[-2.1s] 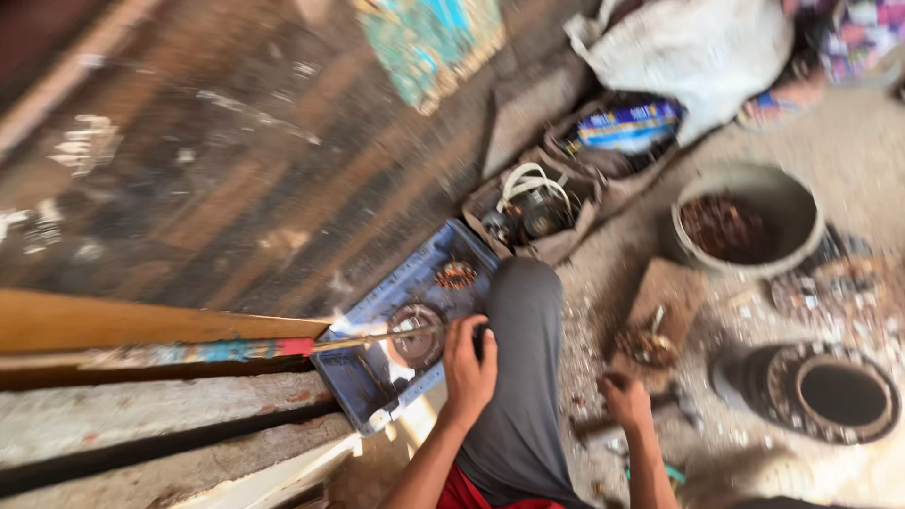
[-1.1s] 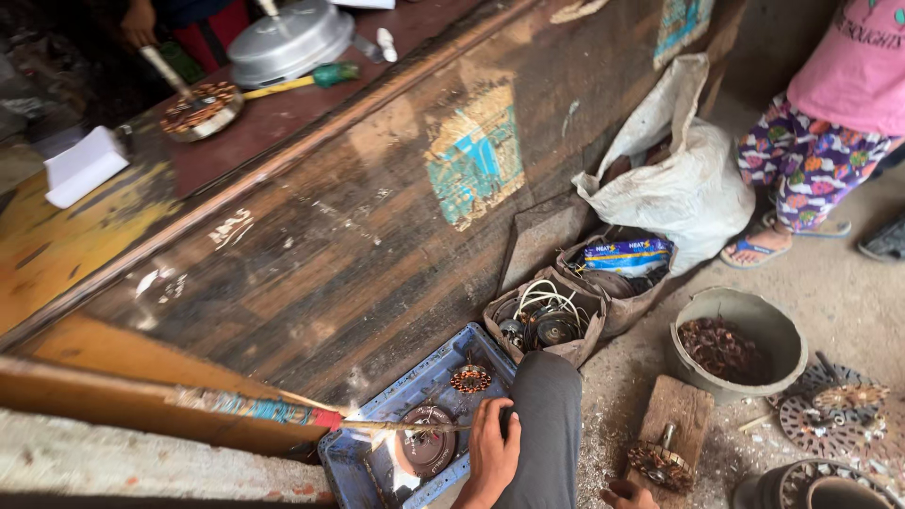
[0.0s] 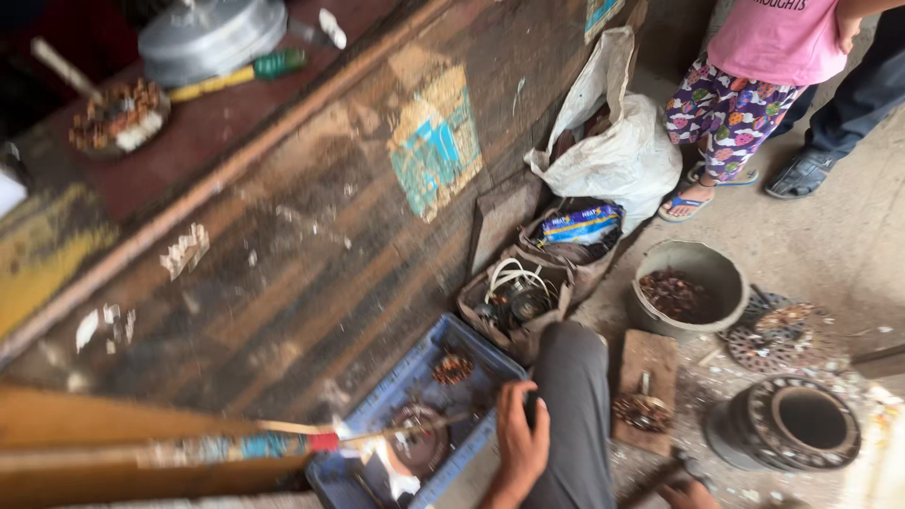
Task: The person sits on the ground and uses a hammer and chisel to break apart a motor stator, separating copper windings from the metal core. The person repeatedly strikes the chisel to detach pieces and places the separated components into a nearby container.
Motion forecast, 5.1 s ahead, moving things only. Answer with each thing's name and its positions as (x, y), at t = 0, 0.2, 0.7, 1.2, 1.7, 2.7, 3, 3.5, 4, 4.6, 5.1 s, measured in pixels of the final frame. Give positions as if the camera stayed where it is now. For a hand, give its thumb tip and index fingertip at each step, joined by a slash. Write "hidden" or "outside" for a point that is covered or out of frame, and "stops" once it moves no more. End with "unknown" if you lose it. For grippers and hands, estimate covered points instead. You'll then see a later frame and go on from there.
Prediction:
flat steel chisel with blue grip: hidden hidden hidden hidden (677, 504) (674, 452) (675, 445) (673, 427) (650, 431) (625, 436) (619, 428)
copper-wound motor stator with shaft: (642, 411) (642, 411) (642, 411) (642, 411) (642, 411) (656, 427) stops
left hand: (538, 403)/(531, 385) (533, 404)/(527, 387) (502, 417)/(495, 401) (567, 397)/(559, 380) (612, 407)/(623, 364) (633, 431)/(643, 410) (631, 433)/(644, 414) (650, 445)/(648, 399) (659, 451)/(670, 427) (637, 439)/(647, 413) (631, 436)/(641, 415)
right hand: (644, 474)/(648, 472) (654, 486)/(657, 487) (668, 482)/(672, 482) (701, 501)/(703, 503) outside (675, 460)/(681, 454) (671, 444)/(676, 439) (669, 422)/(674, 421) (672, 422)/(676, 415) outside outside

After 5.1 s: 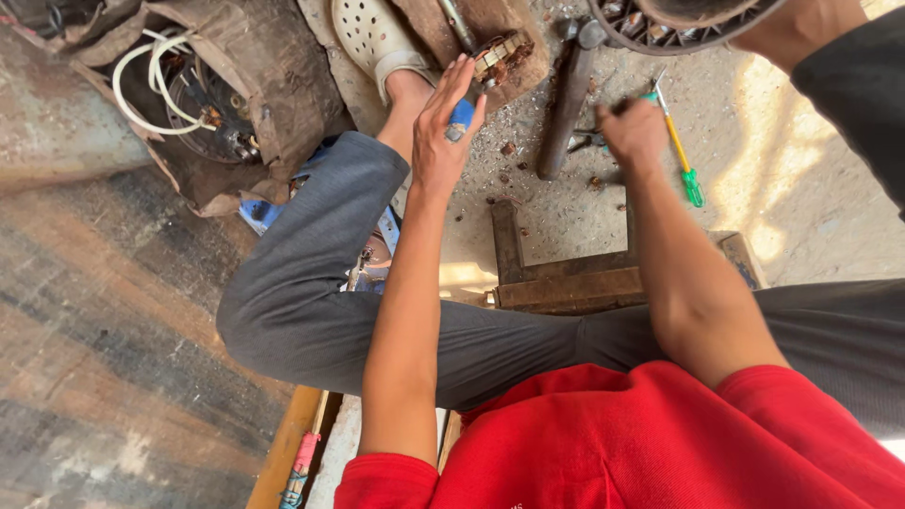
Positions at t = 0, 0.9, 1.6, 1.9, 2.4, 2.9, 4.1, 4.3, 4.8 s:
hammer with thick brown handle: (568, 96) (562, 97) (584, 162) (532, 163) (541, 147) (597, 85) (610, 109) stops
flat steel chisel with blue grip: (462, 113) (466, 110) (497, 71) (501, 59) (488, 45) (472, 27) (525, 89) stops
left hand: (480, 102)/(469, 61) (481, 96)/(472, 58) (514, 77)/(498, 22) (514, 67)/(500, 15) (524, 65)/(502, 14) (484, 38)/(474, 44) (477, 64)/(478, 42) (479, 66)/(475, 46) (488, 67)/(481, 49)
right hand: (586, 98)/(614, 115) (527, 102)/(576, 101) (568, 211)/(573, 185) (536, 224)/(568, 199) (545, 205)/(572, 192) (583, 121)/(619, 117) (535, 105)/(535, 87) (540, 100)/(540, 85) (539, 96)/(538, 86)

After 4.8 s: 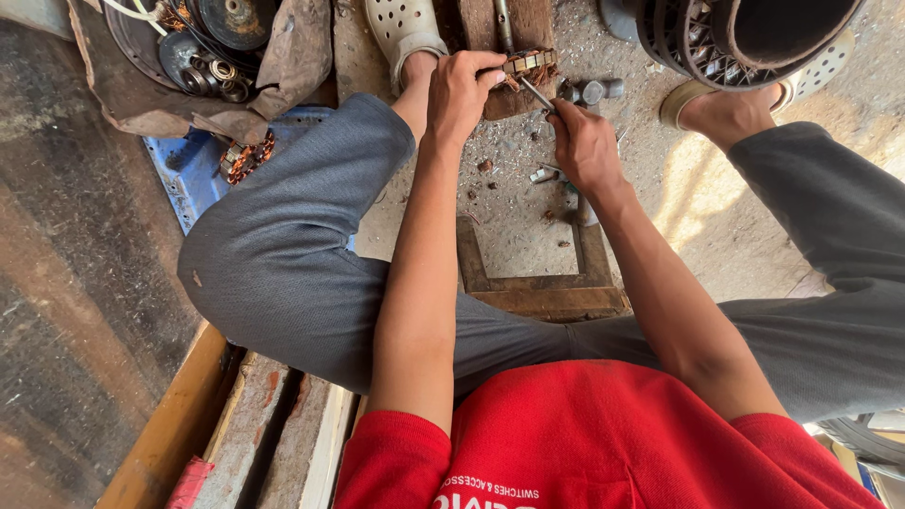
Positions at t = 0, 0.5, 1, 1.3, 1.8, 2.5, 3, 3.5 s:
flat steel chisel with blue grip: (542, 99) (527, 106) (512, 113) (533, 126) (590, 119) (563, 123) (556, 144) (532, 131)
copper-wound motor stator with shaft: (523, 66) (522, 67) (522, 66) (516, 65) (494, 48) (495, 42) (513, 60) (509, 67)
left hand: (505, 69)/(503, 50) (504, 68)/(502, 49) (501, 66)/(499, 47) (511, 72)/(496, 41) (480, 53)/(461, 42) (477, 54)/(457, 38) (496, 67)/(485, 55) (495, 78)/(493, 40)
right hand: (548, 107)/(547, 100) (531, 119)/(529, 124) (502, 122)/(505, 137) (529, 129)/(514, 131) (581, 137)/(568, 145) (563, 139)/(553, 144) (558, 157)/(551, 167) (533, 140)/(523, 134)

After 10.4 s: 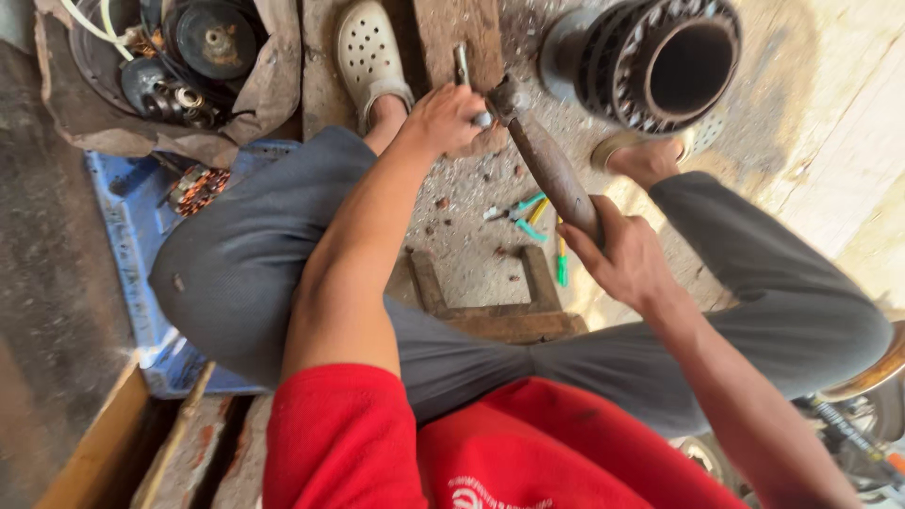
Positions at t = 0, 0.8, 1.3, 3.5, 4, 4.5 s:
hammer with thick brown handle: (549, 167) (569, 157) (534, 180) (555, 228) (531, 196) (528, 191)
copper-wound motor stator with shaft: (475, 110) (475, 111) (471, 115) hidden (442, 117) hidden
right hand: (565, 239)/(585, 220) (556, 241)/(580, 231) (547, 241)/(572, 225) (549, 279)/(569, 255) (530, 255)/(553, 249) (534, 254)/(557, 241)

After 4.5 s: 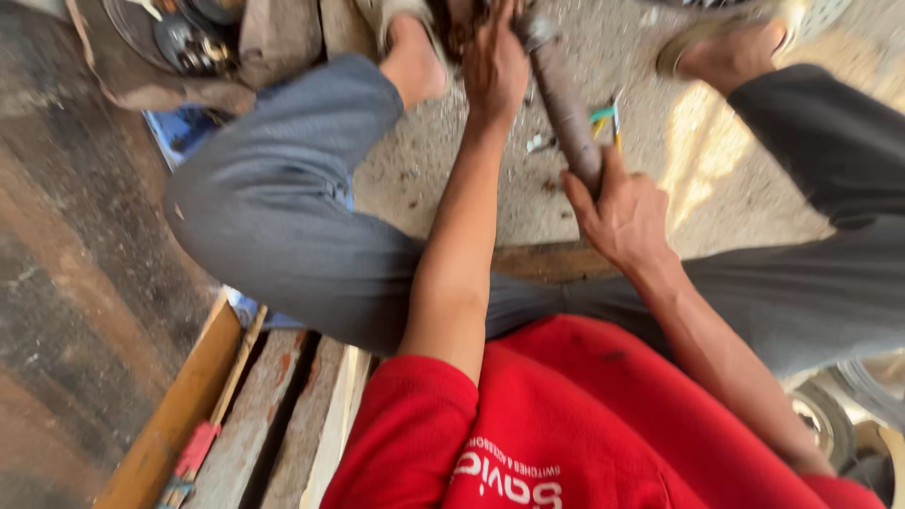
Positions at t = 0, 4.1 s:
hammer with thick brown handle: (561, 102) (596, 104)

